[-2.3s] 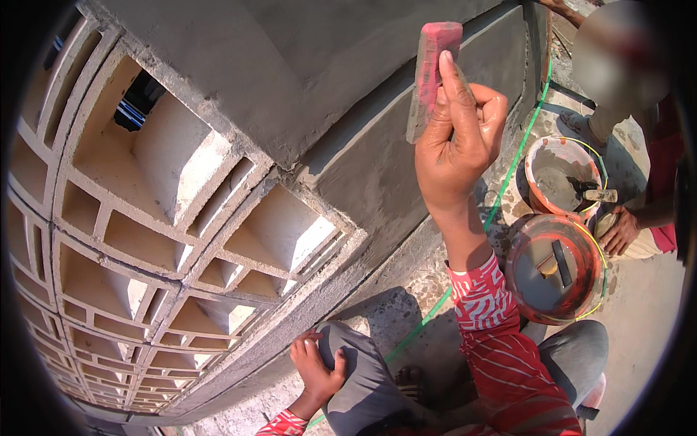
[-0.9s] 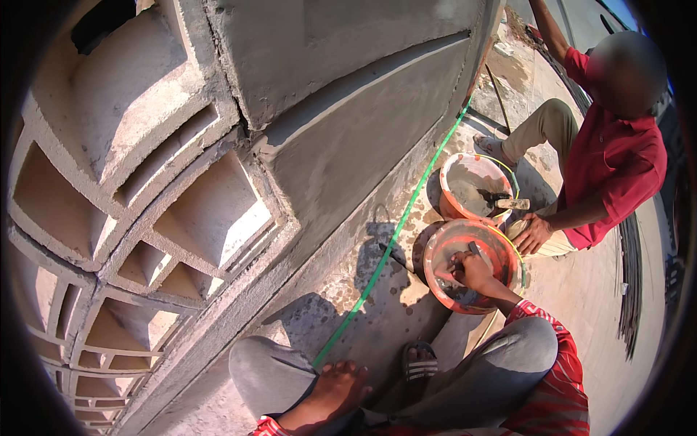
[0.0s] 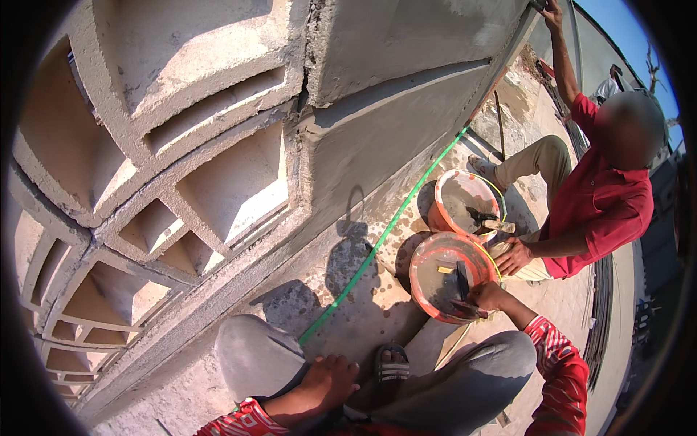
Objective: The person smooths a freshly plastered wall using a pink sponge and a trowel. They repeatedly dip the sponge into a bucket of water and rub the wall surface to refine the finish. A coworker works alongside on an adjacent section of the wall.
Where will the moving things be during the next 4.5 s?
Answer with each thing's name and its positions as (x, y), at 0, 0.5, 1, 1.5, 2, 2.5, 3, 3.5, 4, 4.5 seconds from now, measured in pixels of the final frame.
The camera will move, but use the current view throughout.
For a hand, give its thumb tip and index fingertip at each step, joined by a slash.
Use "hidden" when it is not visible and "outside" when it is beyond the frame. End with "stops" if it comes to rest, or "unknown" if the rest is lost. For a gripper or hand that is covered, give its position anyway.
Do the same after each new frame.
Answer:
pink sponge float: (468, 310) (529, 162) (380, 226) (362, 200) (398, 162) (391, 163) (386, 162) (404, 157) (378, 184) (359, 188)
left hand: (356, 388)/(353, 369) (361, 388)/(355, 371) (366, 387)/(363, 368) (266, 354)/(254, 333) (250, 339)/(242, 329) (241, 339)/(237, 329) stops
right hand: (468, 299)/(473, 301) (559, 157)/(539, 134) (389, 223)/(384, 214) (370, 205)/(373, 204) (396, 172)/(406, 159) (394, 170)/(404, 158) (384, 173)/(396, 158) (408, 164)/(417, 154) (378, 193)/(393, 179) (349, 198)/(379, 176)

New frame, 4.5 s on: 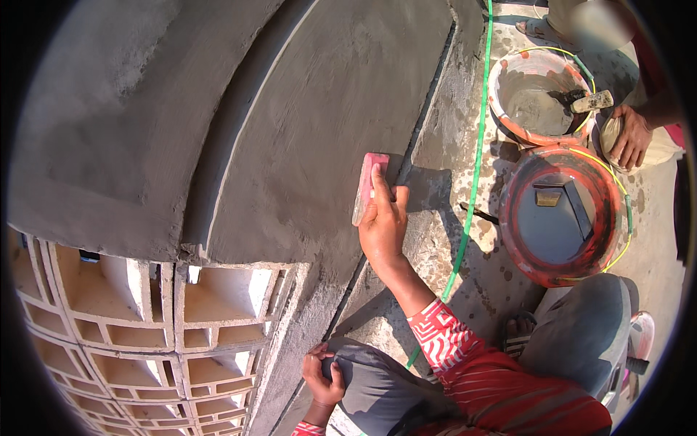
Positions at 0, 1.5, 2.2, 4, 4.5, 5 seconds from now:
pink sponge float: (369, 189) (374, 171) (362, 206) (362, 174) (381, 149) (342, 201)
right hand: (371, 201)/(376, 164) (377, 192)/(381, 157) (369, 214)/(366, 179) (375, 185)/(375, 148) (381, 168)/(385, 135) (356, 202)/(350, 170)

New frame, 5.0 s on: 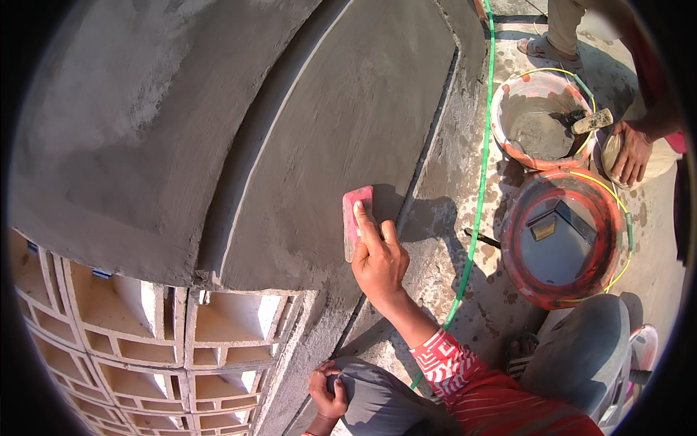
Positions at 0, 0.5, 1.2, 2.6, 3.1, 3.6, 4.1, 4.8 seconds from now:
pink sponge float: (357, 223) (388, 185) (366, 209) (360, 229) (314, 249) (367, 203) (348, 261) (372, 224)
right hand: (371, 225)/(367, 194) (391, 203)/(389, 173) (382, 217)/(377, 188) (364, 240)/(357, 211) (338, 250)/(321, 223) (370, 223)/(363, 192) (359, 259)/(349, 233) (380, 238)/(372, 209)

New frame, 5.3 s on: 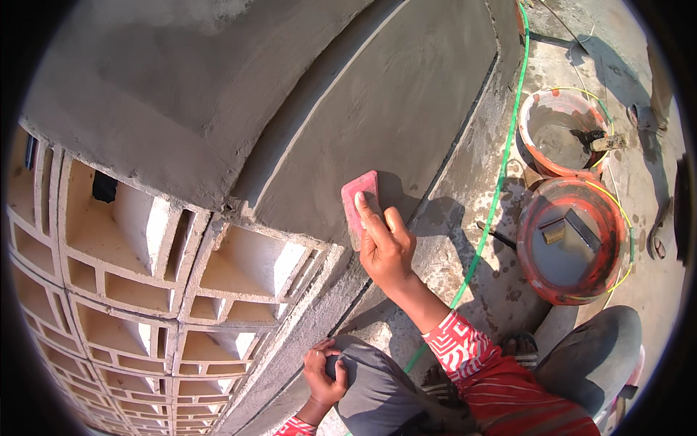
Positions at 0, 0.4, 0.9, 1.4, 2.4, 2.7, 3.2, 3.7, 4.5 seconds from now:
pink sponge float: (360, 209) (368, 231) (416, 191) (382, 164) (408, 119) (421, 105) (404, 154) (424, 95) (411, 35)
left hand: (341, 363)/(337, 355) (342, 365)/(338, 356) (349, 364)/(344, 355) (346, 358)/(341, 352) (356, 355)/(351, 349) (352, 355)/(347, 347) (358, 351)/(351, 343) (356, 353)/(350, 344) (369, 345)/(363, 337)
right hand: (381, 216)/(371, 187) (389, 227)/(379, 202) (418, 200)/(417, 176) (404, 174)/(398, 143) (417, 134)/(414, 100) (423, 123)/(422, 92) (416, 156)/(410, 125) (428, 107)/(426, 77) (430, 40)/(421, 5)

